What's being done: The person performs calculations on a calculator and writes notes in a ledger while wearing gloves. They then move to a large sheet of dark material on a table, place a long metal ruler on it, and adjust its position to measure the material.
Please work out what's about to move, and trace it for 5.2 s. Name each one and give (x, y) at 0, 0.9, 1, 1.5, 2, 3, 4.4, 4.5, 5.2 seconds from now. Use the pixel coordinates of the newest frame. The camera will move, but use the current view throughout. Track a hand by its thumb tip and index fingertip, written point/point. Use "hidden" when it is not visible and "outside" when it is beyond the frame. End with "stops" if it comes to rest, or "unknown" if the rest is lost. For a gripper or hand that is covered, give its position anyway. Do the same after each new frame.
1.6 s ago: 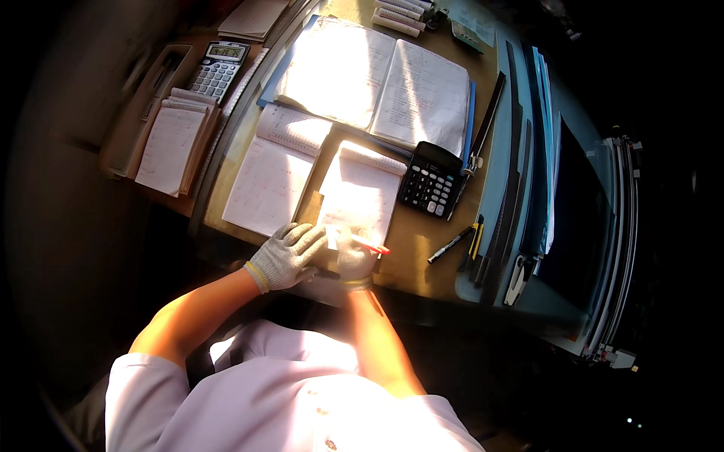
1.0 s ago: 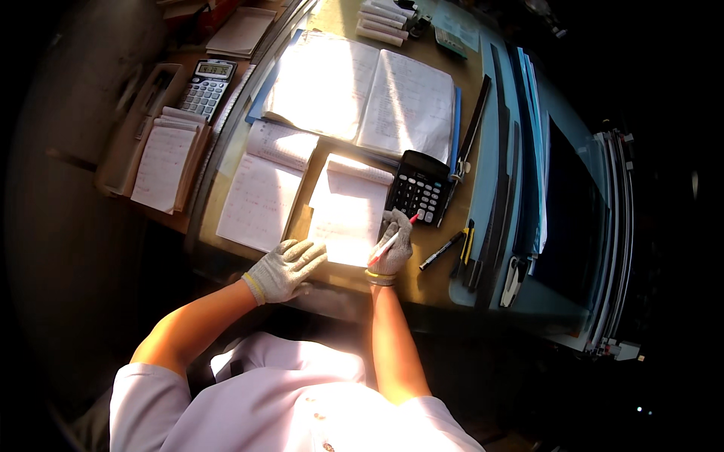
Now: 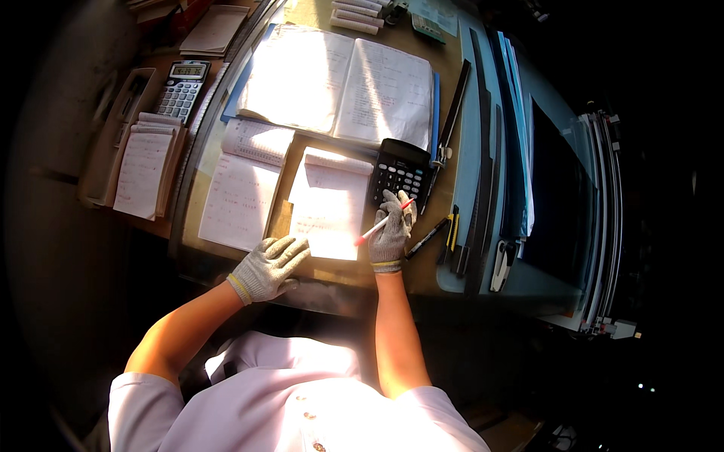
red and white pen: (384, 223) (385, 208) (384, 203) (393, 210) (392, 235) (337, 255) (409, 196) (406, 196) (388, 218)
right hand: (381, 214)/(383, 204) (381, 200)/(383, 191) (385, 197)/(388, 187) (393, 203)/(394, 196) (385, 221)/(383, 210) (316, 237)/(318, 238) (401, 189)/(409, 179) (401, 189)/(407, 179) (381, 214)/(394, 203)

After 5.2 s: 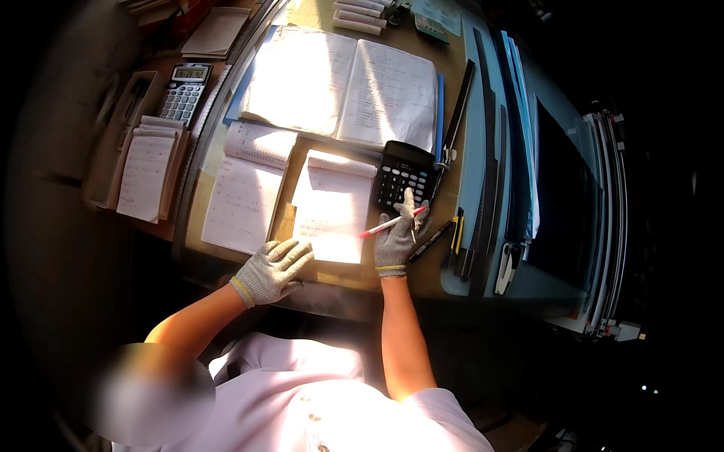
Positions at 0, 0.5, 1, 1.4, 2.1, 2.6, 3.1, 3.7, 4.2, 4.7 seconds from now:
red and white pen: (393, 221) (381, 223) (390, 206) (390, 205) (388, 247) stops
right hand: (385, 217)/(398, 206) (373, 219)/(380, 208) (389, 201)/(396, 189) (386, 198)/(394, 185) (384, 234)/(391, 233) (383, 234)/(389, 233) (383, 234)/(389, 232) (383, 234)/(389, 232) (383, 234)/(389, 232) (386, 241)/(387, 234)

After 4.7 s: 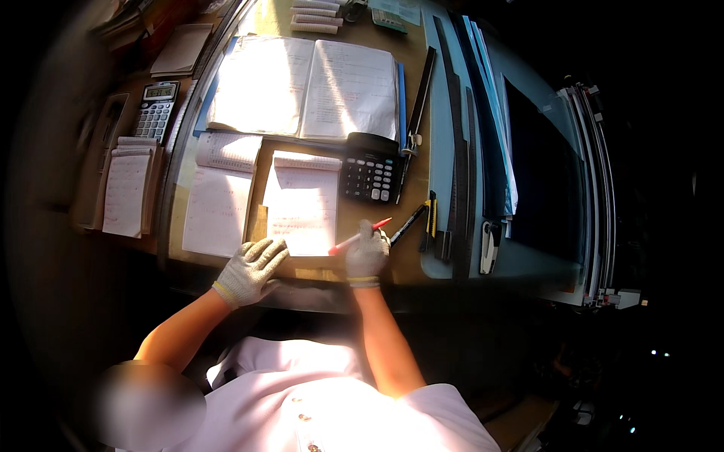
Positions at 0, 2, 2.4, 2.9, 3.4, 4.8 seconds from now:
red and white pen: (360, 236) (397, 254) hidden hidden hidden hidden
long metal ruler: (459, 136) (573, 279) (569, 289) (582, 286) (604, 286) (621, 313)
left hand: (277, 284)/(286, 252) (493, 288)/(484, 277) (510, 281)/(506, 269) (538, 260)/(540, 241) (542, 274)/(546, 265) (524, 345)/(519, 349)
right hand: (362, 232)/(361, 226) (492, 308)/(489, 307) (494, 346)/(491, 344) (506, 372)/(502, 372) (594, 306)/(595, 307) (625, 310)/(627, 305)

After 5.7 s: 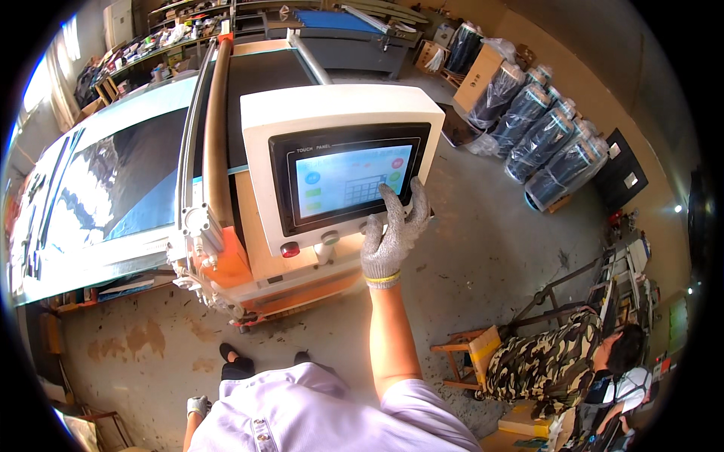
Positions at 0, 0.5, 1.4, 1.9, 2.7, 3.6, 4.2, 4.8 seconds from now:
left hand: (206, 396)/(210, 400) (204, 386)/(208, 390) (205, 386)/(209, 389) (205, 387)/(209, 390) (204, 384)/(208, 387) (158, 431)/(168, 440) (107, 427)/(116, 434) unknown
right hand: (371, 213)/(384, 189) (372, 214)/(386, 188) (346, 226)/(359, 201) (371, 224)/(377, 204) (356, 234)/(368, 212) (109, 325)/(115, 327) (40, 335)/(42, 332) (36, 308)/(38, 305)

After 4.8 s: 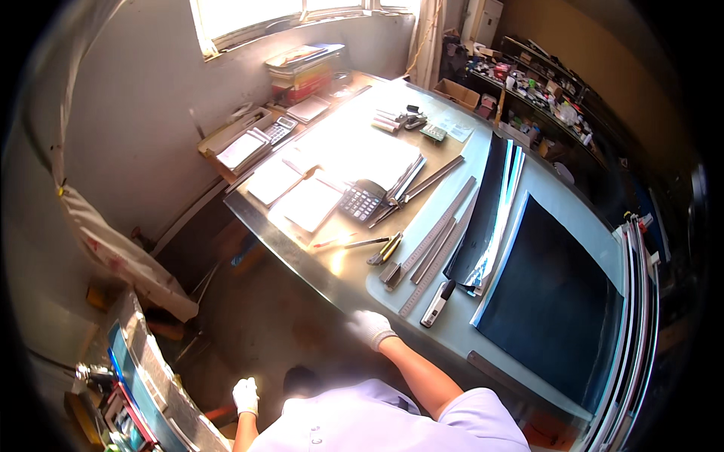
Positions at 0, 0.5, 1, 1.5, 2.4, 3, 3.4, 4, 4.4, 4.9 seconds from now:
left hand: (253, 380)/(251, 387) (252, 256)/(259, 231) (254, 241)/(270, 238) (253, 240)/(269, 239) (251, 240)/(267, 239) (252, 238)/(266, 237) (252, 237)/(266, 237) (250, 246)/(268, 244) (350, 334)/(379, 331) (491, 382)/(509, 367)
right hand: (347, 323)/(355, 322) (352, 295)/(358, 304) (371, 223)/(387, 213) (371, 223)/(388, 212) (355, 212)/(364, 205) (353, 214)/(363, 206) (353, 227)/(360, 225) (360, 294)/(356, 306) (393, 374)/(390, 379) outside

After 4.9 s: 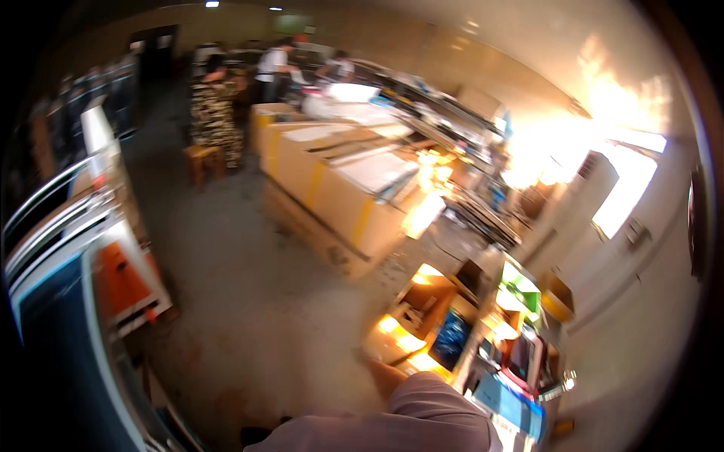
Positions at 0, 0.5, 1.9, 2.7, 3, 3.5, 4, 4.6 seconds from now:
left hand: (173, 437)/(152, 436) (171, 319)/(160, 311) (214, 293)/(221, 293) (232, 289)/(240, 293) (221, 287)/(226, 287) (228, 287)/(239, 295) (213, 320)/(223, 322) (148, 383)/(141, 398)
right hand: (358, 351)/(363, 356) (341, 353)/(346, 355) (143, 154)/(148, 155) (128, 123)/(125, 113) (126, 122)/(124, 113) (145, 150)/(146, 150) (192, 220)/(194, 219) (129, 271)/(125, 268)

